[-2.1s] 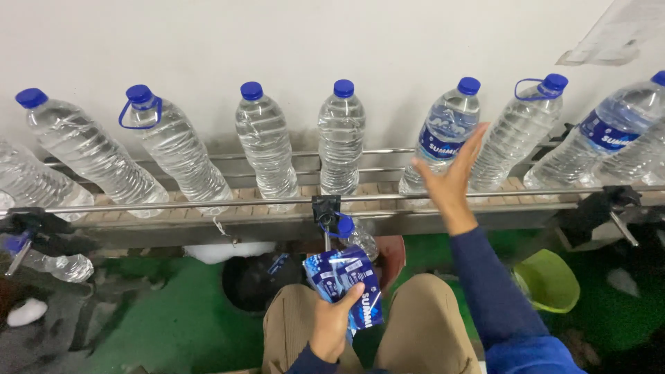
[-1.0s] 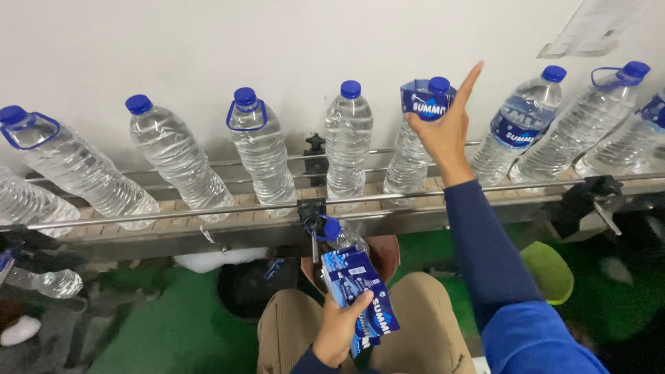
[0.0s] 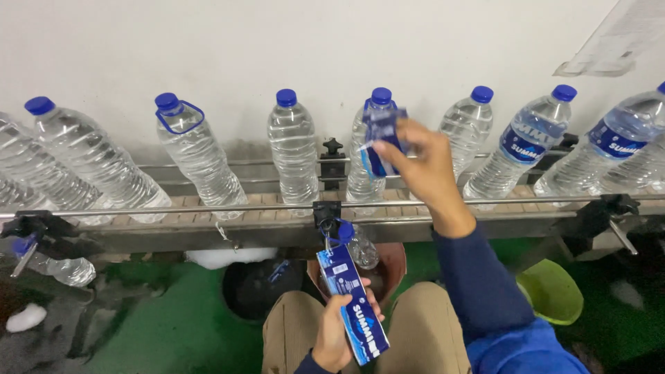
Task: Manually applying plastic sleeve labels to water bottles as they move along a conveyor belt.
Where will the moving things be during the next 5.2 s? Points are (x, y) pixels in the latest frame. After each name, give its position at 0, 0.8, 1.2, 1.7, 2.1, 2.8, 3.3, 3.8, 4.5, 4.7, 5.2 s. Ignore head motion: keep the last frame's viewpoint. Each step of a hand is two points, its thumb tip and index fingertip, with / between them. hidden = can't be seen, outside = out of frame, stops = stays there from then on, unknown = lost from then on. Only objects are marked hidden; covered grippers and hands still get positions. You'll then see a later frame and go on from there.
stack of blue sleeve labels: (353, 303) (350, 299) (345, 296) (297, 293) (269, 292) (338, 305) (327, 293) (312, 292) (331, 307) (328, 305) (294, 295)
blue Summit sleeve label: (382, 140) (357, 139) (402, 141) (434, 152) (434, 152) (434, 152) (434, 152) (434, 152) hidden hidden hidden
blue Summit sleeve label: hidden hidden hidden (327, 293) (300, 293) (352, 116) (398, 152) (512, 141) stops
blue Summit sleeve label: hidden hidden hidden hidden hidden hidden hidden (325, 249) (366, 111) (393, 139) (659, 125)
left hand: (352, 295)/(369, 283) (360, 294)/(340, 279) (355, 292)/(333, 275) (327, 278)/(307, 260) (295, 283)/(292, 282) (345, 299)/(342, 289) (341, 291)/(321, 279) (322, 286)/(334, 290) (343, 303)/(329, 295) (342, 300)/(327, 296) (323, 294)/(311, 291)
right hand: (374, 144)/(377, 149) (346, 150)/(409, 104) (386, 150)/(462, 102) (338, 289)/(339, 279) (330, 300)/(341, 295) (345, 122)/(375, 72) (385, 163)/(451, 128) (353, 234)/(343, 234) (352, 130)/(412, 70) (371, 147)/(440, 110) (335, 290)/(335, 276)

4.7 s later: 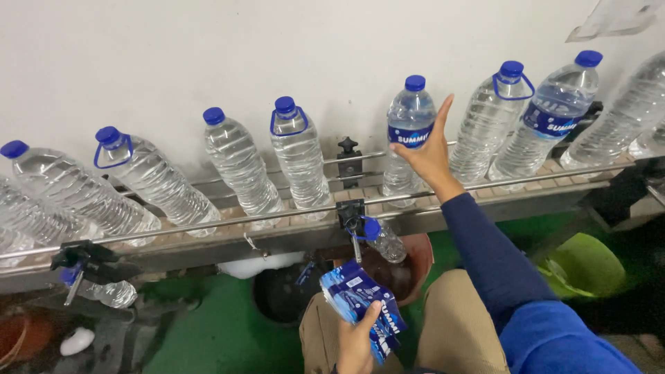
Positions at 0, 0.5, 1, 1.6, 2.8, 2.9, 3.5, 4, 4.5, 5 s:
stack of blue sleeve labels: (363, 304) (328, 298) (358, 298) (368, 295) (393, 290) (386, 291) (386, 291) (394, 296) (374, 281) (378, 299)
blue Summit sleeve label: (412, 132) outside outside outside outside outside outside hidden hidden hidden
blue Summit sleeve label: hidden (381, 269) (377, 191) (388, 203) (505, 109) (510, 118) outside stops
blue Summit sleeve label: hidden hidden hidden hidden hidden hidden (477, 166) (458, 85) (522, 105) (522, 105)
left hand: (377, 298)/(361, 295) (357, 294)/(344, 291) (367, 287)/(365, 275) (365, 284)/(379, 271) (404, 288)/(387, 274) (401, 288)/(384, 276) (379, 272)/(400, 265) (404, 288)/(404, 283) (391, 279)/(366, 270) (369, 284)/(390, 275)
right hand: (388, 142)/(455, 96) (370, 289)/(368, 276) (379, 197)/(385, 202) (393, 195)/(394, 200) (475, 117)/(567, 74) (478, 130)/(567, 94) (419, 183)/(411, 184) (415, 110)/(456, 45) (421, 179)/(487, 131) (379, 156)/(378, 163)

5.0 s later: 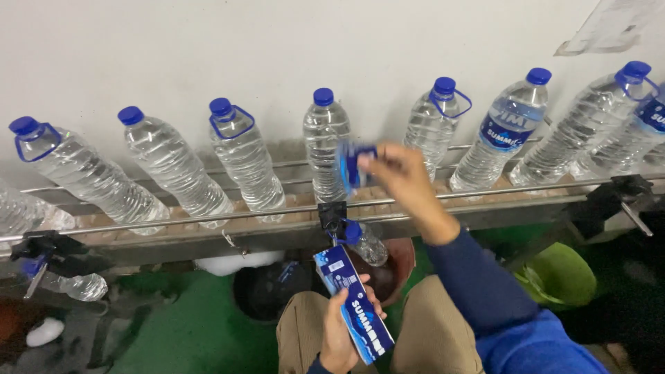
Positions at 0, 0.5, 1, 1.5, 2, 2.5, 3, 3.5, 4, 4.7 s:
stack of blue sleeve labels: (353, 303) (356, 302) (354, 301) (348, 292) (352, 309) (364, 312) (375, 310) (351, 298) (346, 312) (360, 314)
blue Summit sleeve label: (356, 166) (379, 103) (431, 117) (651, 116) (651, 116) (651, 116) (651, 116) (651, 116) hidden hidden
blue Summit sleeve label: hidden hidden hidden hidden (350, 250) (507, 83) (488, 95) (536, 132) stops
blue Summit sleeve label: hidden hidden hidden hidden hidden hidden hidden hidden (360, 234) (404, 114)
left hand: (346, 288)/(367, 279) (363, 296)/(358, 291) (366, 300)/(355, 287) (366, 288)/(342, 276) (353, 285)/(364, 276) (361, 301)/(378, 289) (381, 304)/(381, 294) (368, 294)/(346, 283) (338, 295)/(360, 282) (365, 307)/(359, 299)
right hand: (360, 160)/(359, 167) (365, 122)/(403, 60) (407, 136)/(482, 85) (410, 188)/(469, 142) (357, 229)/(345, 202) (455, 86)/(450, 77) (447, 107)/(494, 54) (442, 159)/(527, 129) (367, 216)/(362, 214) (379, 125)/(454, 73)

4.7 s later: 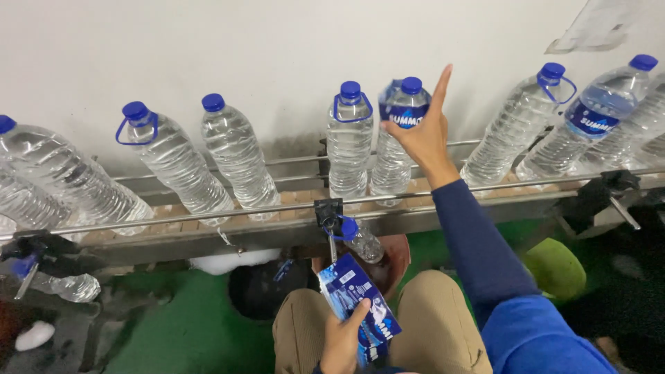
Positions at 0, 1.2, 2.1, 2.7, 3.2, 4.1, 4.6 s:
stack of blue sleeve labels: (359, 305) (357, 318) (342, 307) (346, 313) (357, 313) (307, 298) (352, 316)
blue Summit sleeve label: (404, 107) (497, 134) (497, 134) hidden hidden hidden hidden
blue Summit sleeve label: hidden (376, 90) (432, 137) (432, 137) (432, 137) (432, 137) hidden
blue Summit sleeve label: hidden hidden hidden (331, 203) (367, 104) (447, 131) (447, 131)
blue Summit sleeve label: hidden hidden hidden hidden hidden (332, 253) (309, 97)
left hand: (365, 299)/(358, 292) (355, 310)/(367, 295) (359, 301)/(349, 294) (338, 296)/(358, 284) (363, 305)/(366, 300) (331, 287)/(322, 275) (356, 305)/(362, 296)
right hand: (379, 119)/(452, 68) (361, 83)/(376, 86) (389, 200)/(444, 155) (353, 187)/(354, 193) (352, 121)/(383, 59) (374, 295)/(385, 295) (305, 121)/(312, 69)

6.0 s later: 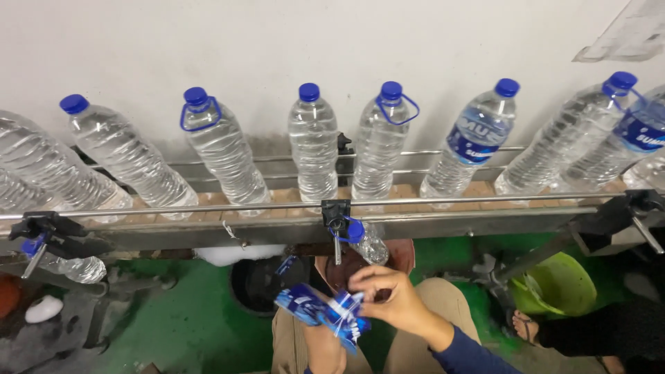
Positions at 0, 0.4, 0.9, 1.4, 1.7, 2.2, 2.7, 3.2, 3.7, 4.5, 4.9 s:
stack of blue sleeve labels: (315, 312) (298, 311) (370, 323) (361, 314) (359, 312) (354, 309) (340, 307) (372, 321) (375, 318) (357, 314) (375, 320)
blue Summit sleeve label: (345, 309) (345, 311) (407, 94) (462, 111) (491, 129) outside outside outside outside hidden hidden
blue Summit sleeve label: hidden hidden hidden hidden hidden hidden (392, 276) (447, 93) (503, 116) (630, 133) (630, 133)
blue Summit sleeve label: hidden hidden hidden hidden hidden hidden hidden hidden hidden (408, 222) (463, 106)
left hand: (356, 305)/(333, 289) (342, 292)/(339, 291) (370, 313)/(385, 303) (367, 307)/(357, 299) (370, 310)/(360, 296) (364, 302)/(350, 297) (359, 300)/(358, 297) (375, 319)/(391, 307) (386, 315)/(379, 306) (352, 299)/(372, 290) (383, 317)/(390, 310)
right hand: (354, 311)/(350, 288) (361, 335)/(360, 327) (385, 95)/(402, 67) (426, 123)/(501, 78) (461, 139)/(526, 107) (489, 152)/(576, 133) (389, 269)/(396, 266) (431, 87)/(443, 84) (468, 125)/(562, 87) (410, 209)/(404, 212) (441, 121)/(453, 72)

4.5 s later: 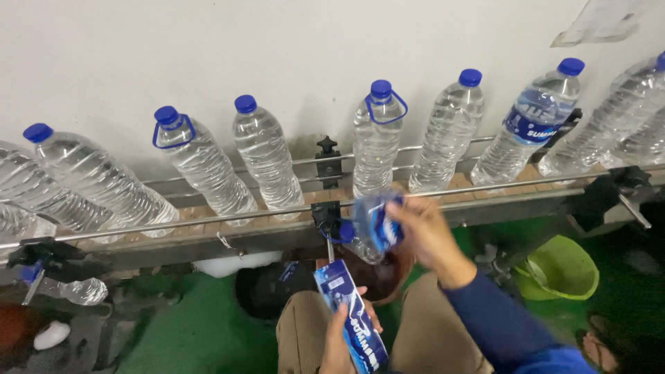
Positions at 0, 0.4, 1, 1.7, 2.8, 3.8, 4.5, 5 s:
stack of blue sleeve labels: (350, 315) (368, 319) (368, 315) (334, 310) (378, 317) (378, 316) (371, 316) (333, 307)
blue Summit sleeve label: (379, 220) (421, 104) (479, 98) outside outside outside outside hidden
blue Summit sleeve label: hidden hidden hidden (365, 302) (493, 69) (462, 94) (521, 112) (568, 109)
left hand: (344, 300)/(364, 289) (376, 315)/(383, 308) (378, 312)/(370, 310) (369, 305)/(340, 293) (381, 309)/(380, 303) (384, 310)/(372, 307) (378, 315)/(368, 308) (365, 302)/(329, 301)
right hand: (389, 207)/(383, 210) (410, 119)/(417, 71) (452, 110)/(530, 61) (370, 323)/(364, 261) (464, 100)/(479, 101) (441, 106)/(519, 55) (493, 121)/(571, 83) (374, 317)/(371, 260)

